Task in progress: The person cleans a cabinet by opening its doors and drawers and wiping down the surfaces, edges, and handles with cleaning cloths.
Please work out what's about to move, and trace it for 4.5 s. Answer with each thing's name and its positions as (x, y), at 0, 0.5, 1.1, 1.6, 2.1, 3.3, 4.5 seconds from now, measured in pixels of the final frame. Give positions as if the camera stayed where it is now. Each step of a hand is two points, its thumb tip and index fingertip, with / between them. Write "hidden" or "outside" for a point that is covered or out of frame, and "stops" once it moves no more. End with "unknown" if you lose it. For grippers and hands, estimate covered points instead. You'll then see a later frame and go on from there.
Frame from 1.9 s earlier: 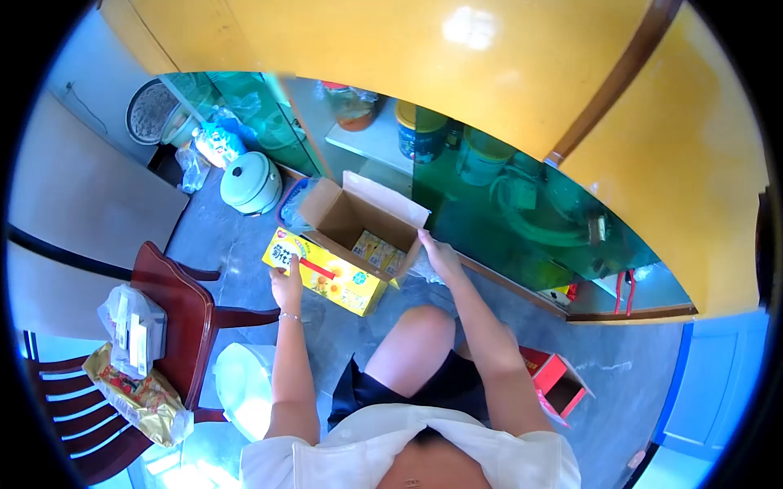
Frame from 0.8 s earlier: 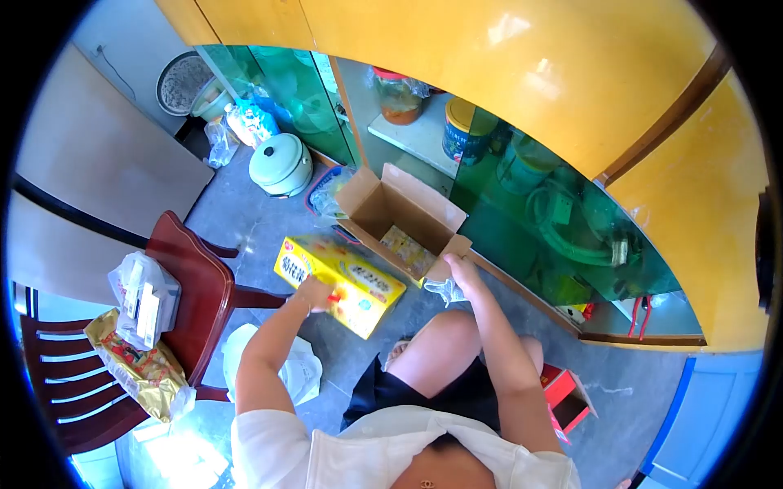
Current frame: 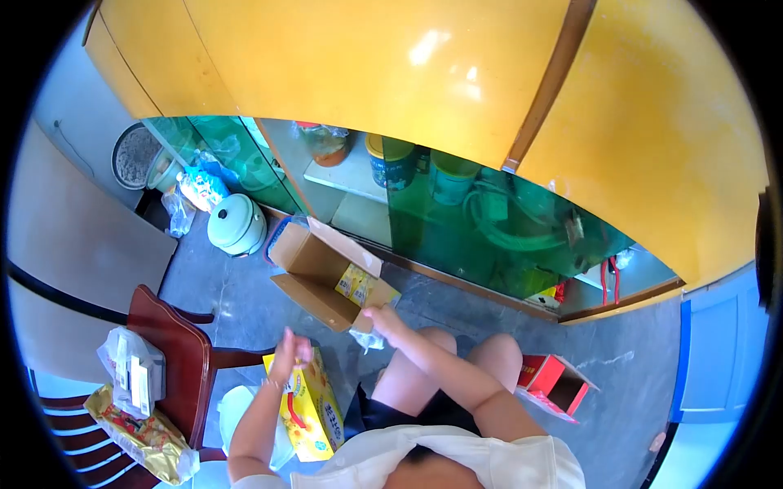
open cardboard box with yellow sides: (330, 276) (290, 331) (268, 330) stops
gray mesh cleaning cloth: (368, 337) (332, 390) (637, 183) hidden (623, 57) hidden hidden
left hand: (290, 331)/(307, 344) (276, 355)/(280, 357) (330, 296)/(312, 268) unknown
right hand: (365, 310)/(363, 316) (320, 370)/(317, 373) (652, 207)/(664, 176) (630, 5)/outside (572, 84)/(573, 29) unknown

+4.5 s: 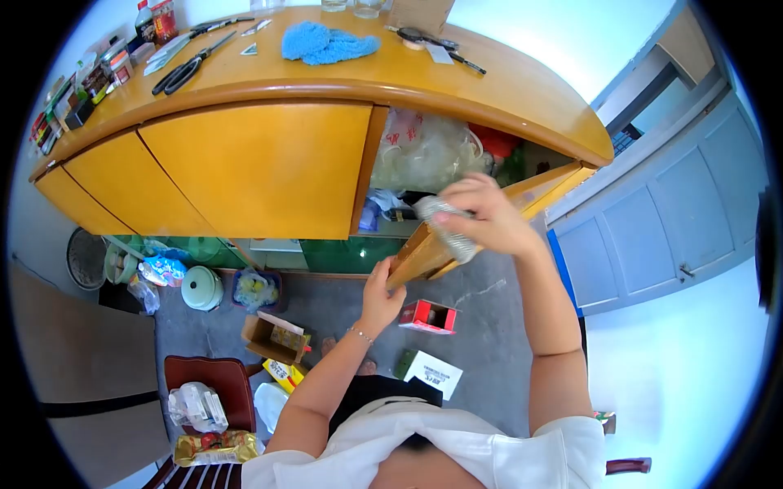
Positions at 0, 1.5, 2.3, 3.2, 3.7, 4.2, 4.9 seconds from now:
gray mesh cleaning cloth: (447, 227) (487, 75) (494, 74) stops
fluffy blue towel: (327, 44) (327, 44) (638, 162) (571, 231) (566, 192) (532, 250) (433, 251)
yellow wooden cabinet door: (477, 226) (479, 221) (485, 225) (498, 243) (498, 261) (499, 246) (492, 223)
left hand: (401, 285)/(393, 259) (401, 270)/(395, 257) (406, 280)/(402, 270) (445, 330)/(445, 321) (459, 349)/(460, 336) (435, 326)/(438, 311) (414, 282)/(418, 261)
right hand: (442, 225)/(441, 218) (500, 51)/(521, 51) (692, 165)/(669, 148) (594, 236)/(588, 230) (587, 181)/(579, 176) (528, 275)/(533, 257) (402, 308)/(403, 297)

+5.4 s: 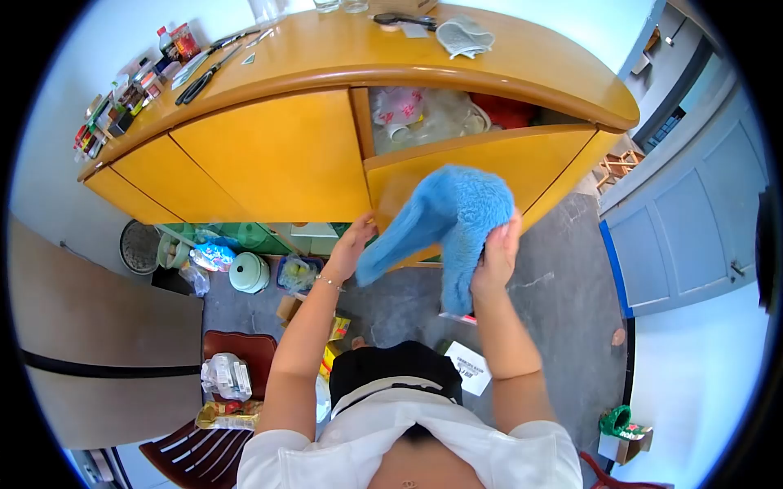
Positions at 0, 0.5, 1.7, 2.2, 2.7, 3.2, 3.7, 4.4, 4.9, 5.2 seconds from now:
fluffy blue towel: (453, 220) (429, 175) (403, 287) (410, 245) (414, 168) (532, 197) (475, 238) (521, 171) (490, 184) (466, 228)
yellow wooden cabinet door: (471, 183) (477, 185) (514, 199) (471, 184) (476, 167) (454, 171) (436, 149) (450, 141) stops
left hand: (363, 226)/(375, 214) (325, 202)/(349, 198) (346, 222)/(370, 212) (355, 201)/(376, 202) (345, 171)/(374, 165) (335, 187)/(356, 169) (337, 191)/(367, 172) (404, 162)/(403, 132) (482, 188)/(487, 164) (452, 235)/(458, 219)
right hand: (499, 225)/(476, 204) (362, 198)/(368, 179) (390, 295)/(392, 295) (440, 253)/(429, 240) (383, 159)/(411, 140) (555, 184)/(558, 184) (495, 231)/(495, 229) (506, 171)/(522, 154) (461, 187)/(464, 173) (449, 225)/(448, 214)

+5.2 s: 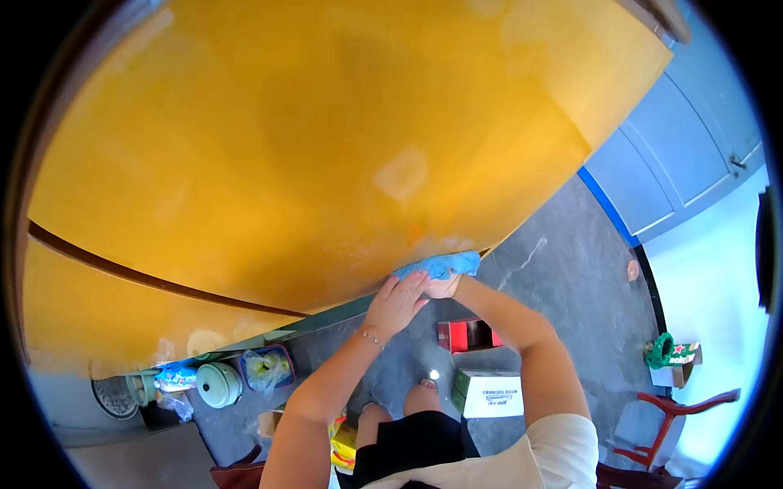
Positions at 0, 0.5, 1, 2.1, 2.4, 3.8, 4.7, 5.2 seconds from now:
fluffy blue towel: (438, 265) (404, 348) (398, 369) (169, 154) (288, 250) (239, 406) (337, 300) (396, 293)
left hand: (424, 300)/(425, 274) (378, 334)/(372, 315) (317, 373)/(312, 368) (189, 206)/(77, 178) (298, 282)/(239, 243) (240, 412)/(202, 397) (339, 308)/(331, 302) (401, 296)/(393, 285)
right hand: (414, 283)/(405, 269) (426, 313)/(412, 307) (465, 317)/(438, 313) (215, 197)/(205, 44) (309, 257)/(321, 221) (235, 413)/(221, 416) (337, 309)/(327, 306) (423, 284)/(424, 277)

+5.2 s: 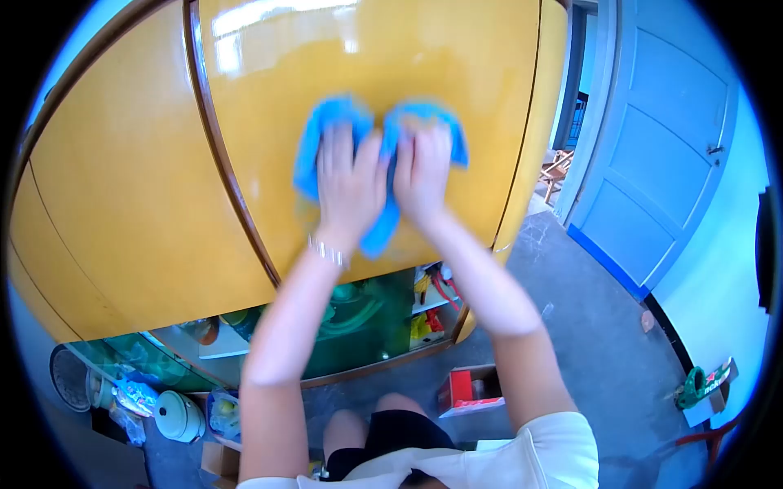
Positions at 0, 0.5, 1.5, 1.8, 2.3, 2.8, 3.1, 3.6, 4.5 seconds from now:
fluffy blue towel: (378, 149) (424, 135) (501, 13) outside outside outside outside outside outside
left hand: (383, 156)/(376, 134) (423, 154)/(423, 123) (511, 6)/(506, 2) outside outside outside outside outside outside
right hand: (402, 139)/(402, 128) (430, 140)/(454, 105) (506, 23)/(528, 13) outside outside outside outside outside outside

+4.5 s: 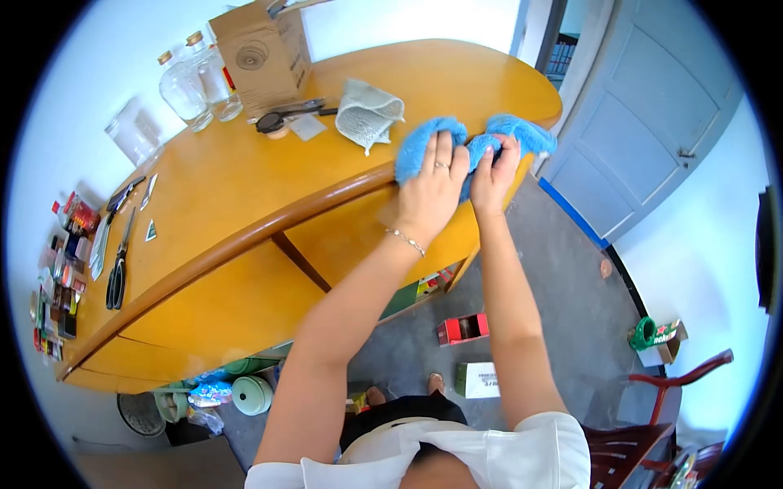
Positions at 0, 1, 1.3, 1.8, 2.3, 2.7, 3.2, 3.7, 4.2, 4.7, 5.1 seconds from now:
fluffy blue towel: (473, 148) (328, 236) (443, 186) (485, 219) (434, 271) (373, 296) (364, 335) (484, 237) (460, 252) (411, 302) (395, 362)
left hand: (454, 175)/(459, 156) (345, 261)/(336, 250) (453, 200)/(449, 184) (488, 223)/(487, 214) (440, 270)/(444, 260) (379, 301)/(382, 292) (360, 337)/(354, 322) (472, 240)/(460, 237) (453, 256)/(448, 259) (400, 295)/(399, 294) (373, 354)/(375, 349)
right hand: (487, 149)/(493, 138) (356, 252)/(359, 244) (482, 172)/(489, 166) (495, 208)/(507, 207) (438, 269)/(450, 262) (379, 295)/(388, 288) (376, 314)/(373, 309) (502, 223)/(505, 222) (466, 250)/(470, 249) (413, 288)/(410, 290) (399, 350)/(392, 351)

